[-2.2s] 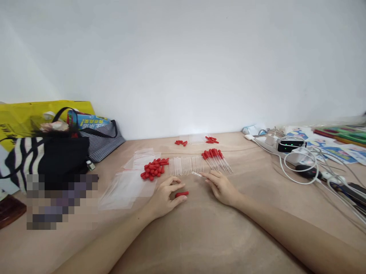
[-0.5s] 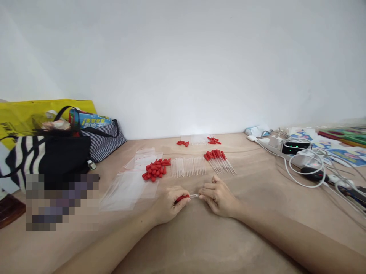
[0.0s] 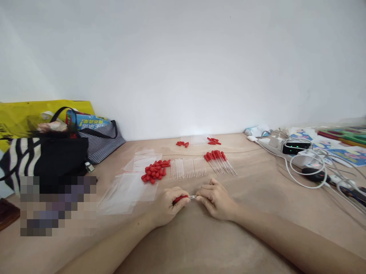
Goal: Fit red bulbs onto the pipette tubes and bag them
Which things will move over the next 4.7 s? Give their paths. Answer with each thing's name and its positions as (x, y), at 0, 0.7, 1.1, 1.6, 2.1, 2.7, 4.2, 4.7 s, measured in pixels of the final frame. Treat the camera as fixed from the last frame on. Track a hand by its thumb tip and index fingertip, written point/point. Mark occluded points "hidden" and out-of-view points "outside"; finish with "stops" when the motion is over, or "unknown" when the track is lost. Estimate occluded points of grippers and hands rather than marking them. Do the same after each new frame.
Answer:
red rubber bulb: (181, 198) (181, 194) (214, 151) (212, 155) hidden hidden hidden hidden
clear pipette tube: (194, 197) (195, 194) (218, 162) (217, 163) hidden hidden hidden hidden
red rubber bulb: hidden hidden hidden hidden hidden (158, 175) (185, 188) (183, 194)
clear pipette tube: hidden hidden hidden hidden hidden (202, 163) (198, 187) (196, 192)
left hand: (189, 199)/(190, 205) (187, 199)/(191, 184) (185, 200)/(184, 174) (186, 200)/(187, 178) (183, 194)/(185, 191) (162, 173)/(159, 173) (186, 189)/(187, 192) (189, 193)/(191, 198)
right hand: (198, 198)/(197, 203) (201, 197)/(199, 200) (218, 159)/(217, 159) (213, 161)/(218, 163) (205, 164)/(209, 169) (204, 163)/(207, 167) (206, 189)/(200, 188) (203, 195)/(195, 192)

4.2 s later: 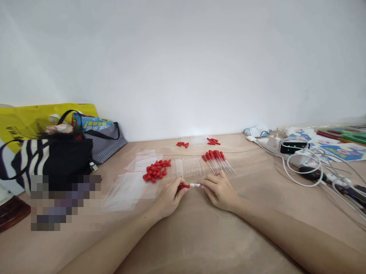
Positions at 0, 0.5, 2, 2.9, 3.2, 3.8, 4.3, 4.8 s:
red rubber bulb: (184, 186) (182, 191) (183, 194) (205, 157) stops
clear pipette tube: (197, 185) (195, 190) (194, 193) (209, 166) (208, 165) hidden hidden (210, 168)
red rubber bulb: hidden hidden hidden hidden hidden hidden (161, 174) (181, 186)
clear pipette tube: hidden hidden hidden hidden hidden hidden (202, 163) (204, 181)
left hand: (185, 187)/(186, 190) (188, 191)/(191, 195) (189, 195)/(188, 200) (185, 195)/(187, 192) (185, 196)/(187, 193) (169, 179)/(168, 181) (166, 173)/(163, 174) (177, 188)/(178, 187)
right hand: (204, 187)/(199, 186) (202, 193)/(194, 190) (197, 195)/(194, 195) (210, 162)/(210, 164) (208, 161)/(211, 165) (204, 163)/(207, 168) (204, 163)/(206, 166) (214, 185)/(205, 180)

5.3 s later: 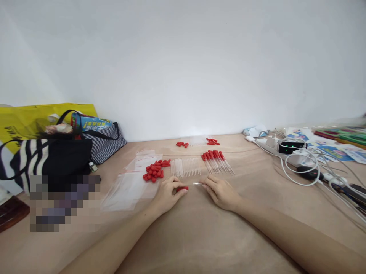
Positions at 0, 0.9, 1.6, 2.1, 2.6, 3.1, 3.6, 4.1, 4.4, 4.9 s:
red rubber bulb: (182, 189) (181, 188) (183, 193) (183, 196) (184, 189) (183, 189) (215, 153) (213, 154) (212, 154) hidden
clear pipette tube: (201, 183) (196, 186) (195, 191) (195, 194) (196, 189) (195, 189) (220, 163) (217, 162) (216, 162) hidden
left hand: (187, 191)/(188, 189) (188, 188)/(190, 188) (189, 193)/(190, 197) (190, 195)/(190, 201) (188, 193)/(190, 187) (187, 191)/(188, 186) (183, 191)/(184, 178) (183, 191)/(185, 187) (182, 191)/(185, 188) (171, 176)/(169, 179)
right hand: (205, 187)/(199, 185) (202, 190)/(195, 188) (204, 191)/(197, 194) (199, 194)/(195, 198) (197, 192)/(194, 194) (200, 194)/(193, 191) (220, 160)/(218, 157) (217, 161)/(214, 162) (216, 162)/(214, 161) (198, 166)/(201, 167)

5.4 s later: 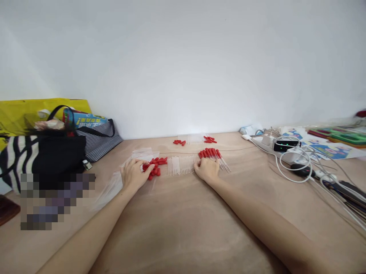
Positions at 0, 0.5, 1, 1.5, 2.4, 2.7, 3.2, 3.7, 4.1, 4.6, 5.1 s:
red rubber bulb: (145, 167) (177, 186) (177, 186) (180, 181) (179, 192) (180, 194) (178, 188) (196, 156) stops
clear pipette tube: (195, 164) (197, 161) (197, 177) (192, 180) (193, 190) (192, 192) (190, 188) (203, 164) hidden hidden hidden
left hand: (152, 165)/(148, 166) (178, 184)/(176, 186) (180, 187)/(183, 188) (181, 182)/(186, 182) (186, 193)/(187, 196) (187, 195)/(188, 198) (185, 190)/(187, 192) (181, 191)/(183, 195) (181, 191)/(183, 193) (181, 191)/(183, 193) (157, 171)/(153, 171)
right hand: (197, 163)/(200, 167) (199, 162)/(200, 166) (207, 180)/(199, 179) (199, 182)/(196, 183) (199, 190)/(195, 192) (196, 193)/(194, 196) (195, 190)/(194, 190) (201, 164)/(202, 166) (200, 160)/(202, 162) (196, 160)/(198, 162) (194, 161)/(197, 163)

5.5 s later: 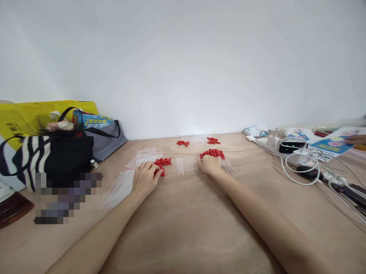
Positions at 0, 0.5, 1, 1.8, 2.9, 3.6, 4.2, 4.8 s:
red rubber bulb: (158, 172) (188, 189) (186, 186) (187, 184) (187, 190) (203, 155) stops
clear pipette tube: (200, 163) (211, 171) (203, 178) (197, 184) (197, 189) (210, 165) (205, 162) (204, 159)
left hand: (161, 171)/(159, 172) (184, 190)/(185, 191) (188, 186)/(190, 188) (189, 186)/(192, 188) (192, 193)/(194, 190) (183, 191)/(184, 187) (184, 191)/(185, 189) (183, 191)/(185, 190)
right hand: (200, 160)/(203, 165) (215, 174)/(215, 177) (211, 180)/(207, 183) (203, 187)/(198, 188) (200, 191)/(197, 194) (213, 169)/(209, 167) (205, 162)/(204, 161) (204, 161)/(202, 160)

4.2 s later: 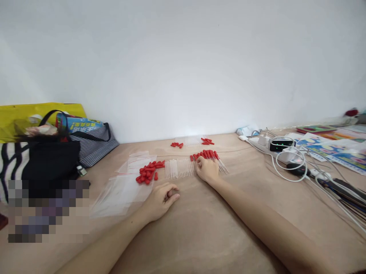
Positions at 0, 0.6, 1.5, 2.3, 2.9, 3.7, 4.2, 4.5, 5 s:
red rubber bulb: (156, 177) (156, 177) (155, 176) (172, 189) (172, 186) (180, 192) (181, 200) (180, 201) (181, 205)
clear pipette tube: hidden hidden hidden (192, 167) (207, 175) (193, 190) (194, 198) (194, 198) (194, 203)
left hand: (178, 195)/(179, 193) (177, 195)/(179, 194) (156, 179)/(152, 179) (171, 189)/(171, 191) (174, 188)/(175, 187) (183, 194)/(187, 195) (185, 200)/(188, 205) (186, 202)/(188, 207) (188, 207)/(188, 212)
right hand: (200, 164)/(198, 163) (198, 163)/(196, 162) (192, 164)/(193, 165) (195, 166)/(197, 168) (208, 176)/(204, 176) (201, 192)/(200, 195) (201, 198)/(199, 201) (202, 197)/(201, 200) (201, 202)/(206, 209)

